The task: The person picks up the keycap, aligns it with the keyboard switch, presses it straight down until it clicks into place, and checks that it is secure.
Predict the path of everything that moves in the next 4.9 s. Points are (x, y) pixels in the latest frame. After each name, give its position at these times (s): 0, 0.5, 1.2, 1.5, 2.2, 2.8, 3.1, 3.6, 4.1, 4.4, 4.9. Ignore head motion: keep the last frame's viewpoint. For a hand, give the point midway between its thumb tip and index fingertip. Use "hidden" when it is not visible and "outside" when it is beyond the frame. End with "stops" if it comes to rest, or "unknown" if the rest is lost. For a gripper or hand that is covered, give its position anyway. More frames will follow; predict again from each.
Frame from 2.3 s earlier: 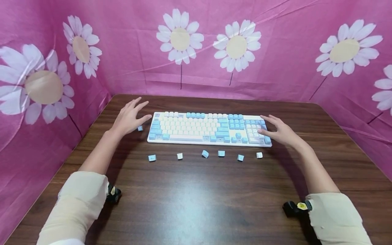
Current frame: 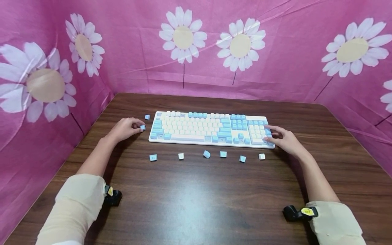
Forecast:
small light blue keycap: (143, 127) (143, 125) (145, 122) (147, 119) (151, 116) (156, 115) stops
left hand: (146, 127) (146, 126) (147, 122) (149, 119) (153, 115) (159, 114) stops

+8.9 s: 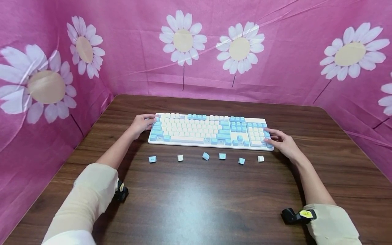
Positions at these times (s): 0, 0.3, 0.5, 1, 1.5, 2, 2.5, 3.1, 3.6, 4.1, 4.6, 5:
left hand: (158, 117) (158, 117) (158, 117) (158, 118) (158, 120) (158, 119) (158, 119) (152, 114) (149, 115) (149, 119) stops

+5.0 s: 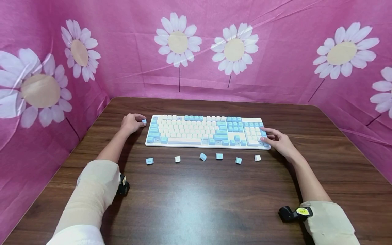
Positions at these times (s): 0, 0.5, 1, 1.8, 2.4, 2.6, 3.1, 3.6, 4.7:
small light blue keycap: (144, 121) (144, 121) (144, 118) (148, 113) (152, 114) stops
left hand: (147, 121) (147, 120) (146, 117) (150, 113) (155, 114) (156, 114) stops

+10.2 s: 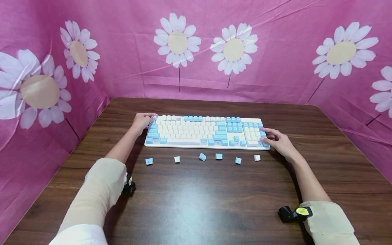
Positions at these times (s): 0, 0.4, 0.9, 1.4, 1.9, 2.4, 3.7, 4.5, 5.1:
left hand: (158, 117) (158, 116) (157, 115) (153, 110) (150, 121) (152, 151) (151, 165) stops

